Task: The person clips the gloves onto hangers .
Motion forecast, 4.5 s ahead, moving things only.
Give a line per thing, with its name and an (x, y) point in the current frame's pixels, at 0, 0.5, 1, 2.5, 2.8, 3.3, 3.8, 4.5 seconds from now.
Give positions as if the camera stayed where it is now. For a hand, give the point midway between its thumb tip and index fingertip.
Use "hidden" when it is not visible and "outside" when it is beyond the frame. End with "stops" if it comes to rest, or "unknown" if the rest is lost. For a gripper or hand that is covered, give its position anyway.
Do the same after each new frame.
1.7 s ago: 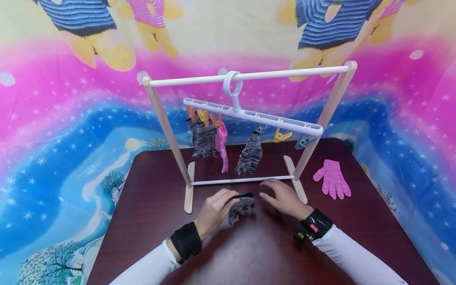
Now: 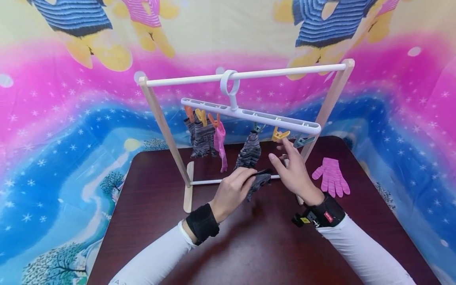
gray striped knit glove: (259, 181) (262, 179) (263, 179) (266, 169) (268, 165) (269, 159) (272, 157) (273, 154)
left hand: (258, 176) (260, 174) (261, 174) (265, 162) (267, 158) (269, 153) (272, 151) (273, 148)
right hand: (278, 144) (279, 134) (278, 127) (282, 128) (283, 129) (283, 128) stops

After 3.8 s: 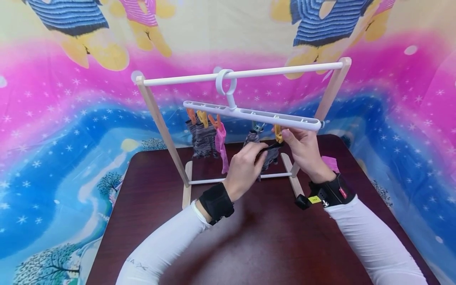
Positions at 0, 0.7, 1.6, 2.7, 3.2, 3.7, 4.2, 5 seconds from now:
left hand: (270, 150) (272, 147) (274, 144) stops

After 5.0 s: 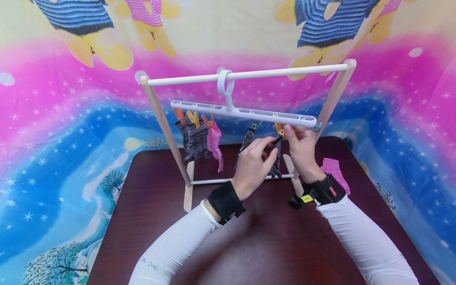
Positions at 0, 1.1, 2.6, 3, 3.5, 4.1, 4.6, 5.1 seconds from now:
left hand: (279, 144) (274, 158) (258, 178) (254, 181) (250, 186) (249, 191) (248, 195) (253, 199)
right hand: (285, 121) (291, 118) (287, 136) (287, 147) (285, 161) (282, 173) (279, 186) (280, 195)

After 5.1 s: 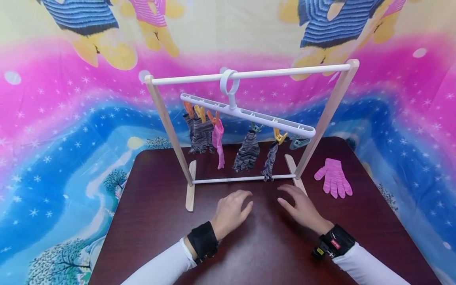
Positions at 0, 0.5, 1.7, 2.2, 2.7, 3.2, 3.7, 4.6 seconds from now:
left hand: (255, 199) (260, 202) (279, 201) (285, 205) (288, 208) (290, 209) (288, 209) (286, 205)
right hand: (282, 194) (290, 194) (319, 178) (324, 172) (327, 167) (334, 167) (330, 172) (337, 170)

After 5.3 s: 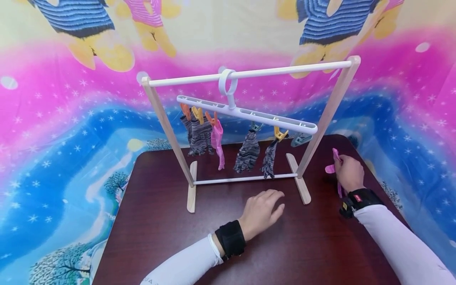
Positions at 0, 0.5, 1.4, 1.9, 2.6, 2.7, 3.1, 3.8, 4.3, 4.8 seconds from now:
pink knit glove: (336, 169) (334, 169) (328, 178) (317, 186) (306, 190) (306, 190) (304, 191) (305, 191) (305, 190) (303, 185)
left hand: (286, 200) (287, 195) (292, 179) (294, 168) (297, 156) (298, 153) (300, 147) (305, 136) (311, 141) (309, 146)
right hand: (340, 159) (338, 159) (333, 170) (322, 178) (311, 180) (309, 180) (307, 180) (307, 179) (307, 177) (307, 173)

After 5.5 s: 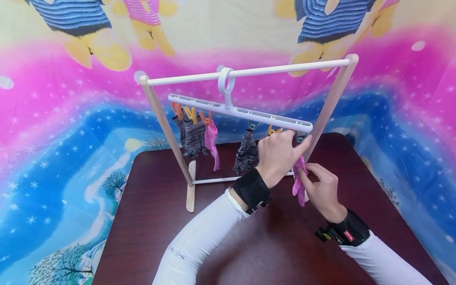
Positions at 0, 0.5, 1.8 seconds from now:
right hand: (303, 169) (304, 166) (301, 159)

